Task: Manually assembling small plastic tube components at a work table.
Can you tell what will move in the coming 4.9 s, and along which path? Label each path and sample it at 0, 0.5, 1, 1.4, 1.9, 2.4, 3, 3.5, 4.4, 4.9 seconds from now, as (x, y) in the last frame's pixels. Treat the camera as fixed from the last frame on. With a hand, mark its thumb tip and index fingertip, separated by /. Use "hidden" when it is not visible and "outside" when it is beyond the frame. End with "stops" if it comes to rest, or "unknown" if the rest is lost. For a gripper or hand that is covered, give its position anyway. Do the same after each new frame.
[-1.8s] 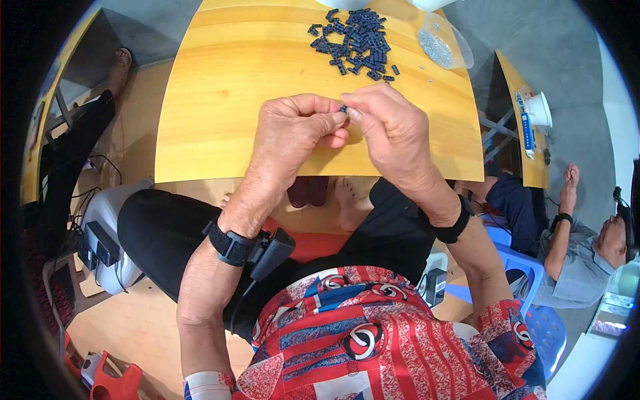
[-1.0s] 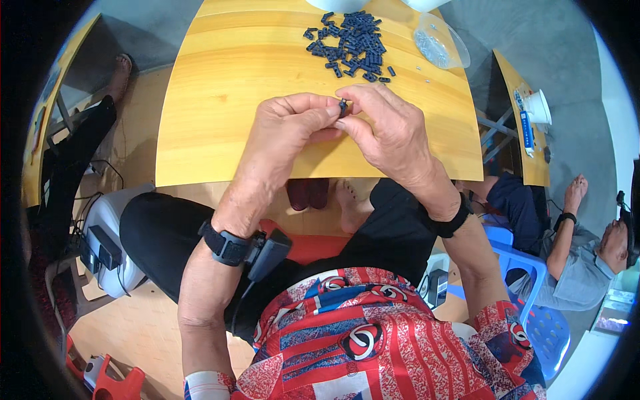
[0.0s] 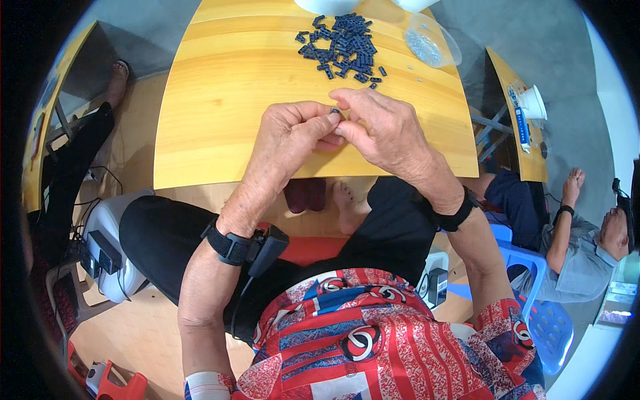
dark blue plastic tube piece: (335, 112) (312, 96) (258, 93) (225, 99) (247, 105) (298, 125) (305, 129) (303, 128) (310, 128) (318, 124)
dark blue plastic tube piece: hidden hidden hidden (281, 134) (294, 124) (309, 113) (306, 122) (302, 122) (309, 123) (318, 118)
left hand: (332, 117)/(339, 121) (309, 101)/(320, 103) (255, 101)/(268, 98) (220, 108)/(235, 101) (245, 115)/(258, 111) (295, 132)/(305, 130) (303, 138)/(312, 137) (300, 133)/(311, 135) (305, 133)/(315, 135) (312, 131)/(325, 134)
right hand: (341, 125)/(341, 97) (354, 117)/(350, 98) (374, 102)/(370, 87) (338, 109)/(337, 94) (296, 129)/(292, 118) (314, 110)/(303, 106) (307, 116)/(304, 117) (310, 133)/(308, 119) (318, 142)/(315, 121) (321, 142)/(319, 117)

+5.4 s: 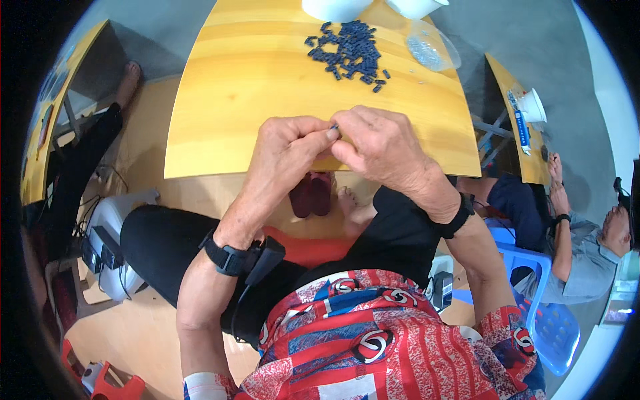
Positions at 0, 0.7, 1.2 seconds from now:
left hand: (331, 136)/(335, 143) (345, 138)/(356, 144) (372, 162)/(376, 172)
right hand: (337, 143)/(348, 132) (354, 149)/(368, 150) (370, 181)/(385, 175)

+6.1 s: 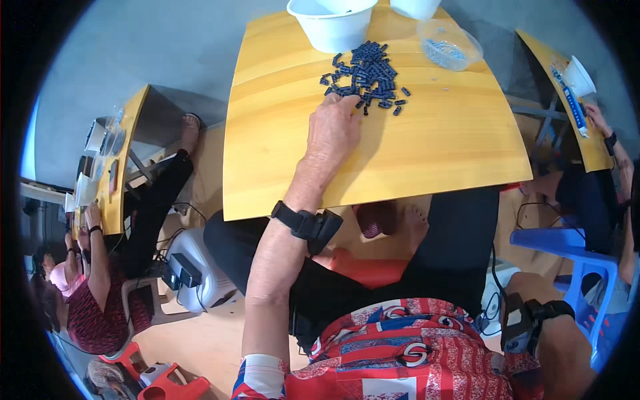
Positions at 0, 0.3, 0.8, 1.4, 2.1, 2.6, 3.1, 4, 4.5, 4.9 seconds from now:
dark blue plastic tube piece: hidden hidden hidden (342, 116) (334, 122) (348, 137) (356, 145) (363, 155) stops
tiny metal spring: (446, 89) (446, 89) (446, 89) (446, 89) (418, 107) (395, 122) (365, 140) (358, 155) (354, 151) (351, 148)
left hand: (349, 117)/(350, 101) (345, 120)/(348, 103) (345, 118)/(348, 106) (336, 119)/(338, 111) (329, 129)/(334, 123) (344, 143)/(348, 137) (350, 151)/(354, 146) (358, 161)/(362, 155) (353, 160)/(357, 156) (352, 158)/(355, 156)

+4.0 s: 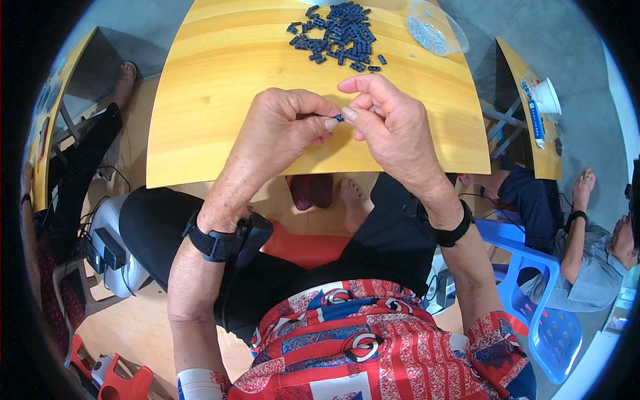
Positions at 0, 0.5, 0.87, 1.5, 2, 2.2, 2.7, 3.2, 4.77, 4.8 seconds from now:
dark blue plastic tube piece: (338, 118) (335, 117) (333, 117) (330, 100) (327, 98) (326, 99) (325, 102) (311, 106) (328, 100) (328, 100)
tiny metal spring: (343, 116) (340, 110) (338, 105) (334, 97) hidden hidden hidden hidden hidden hidden
left hand: (332, 124)/(336, 118) (325, 122)/(330, 118) (325, 119)/(328, 117) (322, 104)/(325, 107) (320, 100)/(326, 104) (318, 102)/(323, 105) (316, 105)/(321, 108) (303, 110)/(309, 111) (318, 106)/(326, 105) (318, 106)/(326, 105)
right hand: (349, 113)/(347, 95) (348, 104)/(338, 91) (343, 105)/(337, 95) (344, 92)/(340, 87) (345, 102)/(340, 98) (335, 109)/(330, 105) (339, 56)/(335, 54) (327, 59)/(327, 59) (337, 88)/(326, 83) (337, 89)/(326, 85)

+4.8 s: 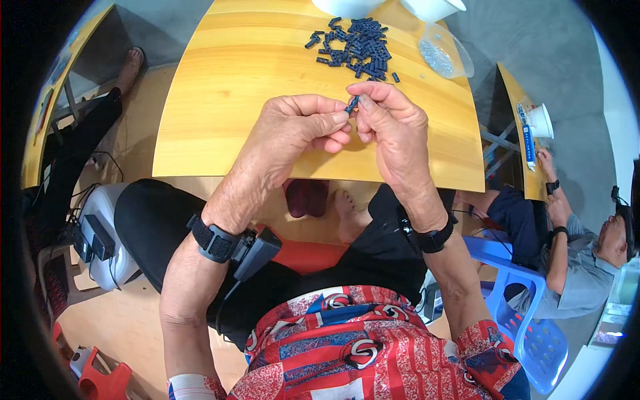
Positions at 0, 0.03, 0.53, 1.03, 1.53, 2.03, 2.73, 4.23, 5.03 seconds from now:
left hand: (339, 114)/(344, 114) (338, 114)/(345, 114) (338, 114)/(346, 115) (343, 113)/(355, 112) (346, 113)/(353, 111) (345, 113)/(351, 111) (347, 106)/(353, 103) (335, 107)/(344, 105) (343, 109)/(347, 106)

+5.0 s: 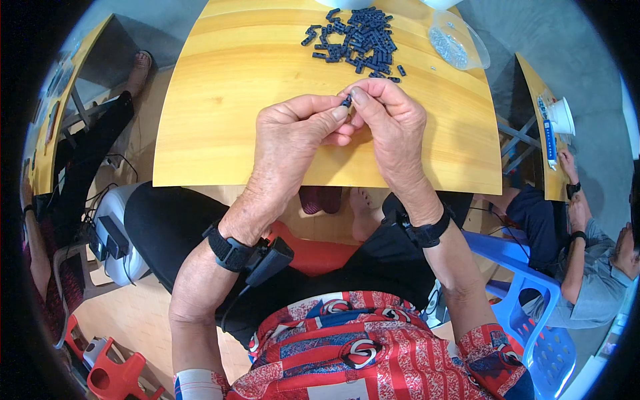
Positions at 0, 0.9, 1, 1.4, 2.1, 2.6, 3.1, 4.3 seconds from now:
dark blue plastic tube piece: (345, 104) (346, 105) (352, 107) (351, 110) (355, 115) hidden hidden hidden
dark blue plastic tube piece: (349, 98) (349, 97) (355, 101) (353, 107) (358, 112) hidden hidden hidden
left hand: (341, 109)/(346, 105) (335, 110)/(344, 106) (339, 112)/(347, 110) (343, 116)/(352, 119) (353, 124)/(358, 129) (346, 138)/(352, 142) (349, 134)/(354, 140) (354, 141)/(356, 152)
right hand: (354, 94)/(347, 94) (350, 120)/(362, 84) (346, 126)/(362, 99) (352, 123)/(368, 120) (355, 133)/(372, 124) (352, 148)/(374, 145) (348, 149)/(372, 138) (355, 154)/(377, 152)

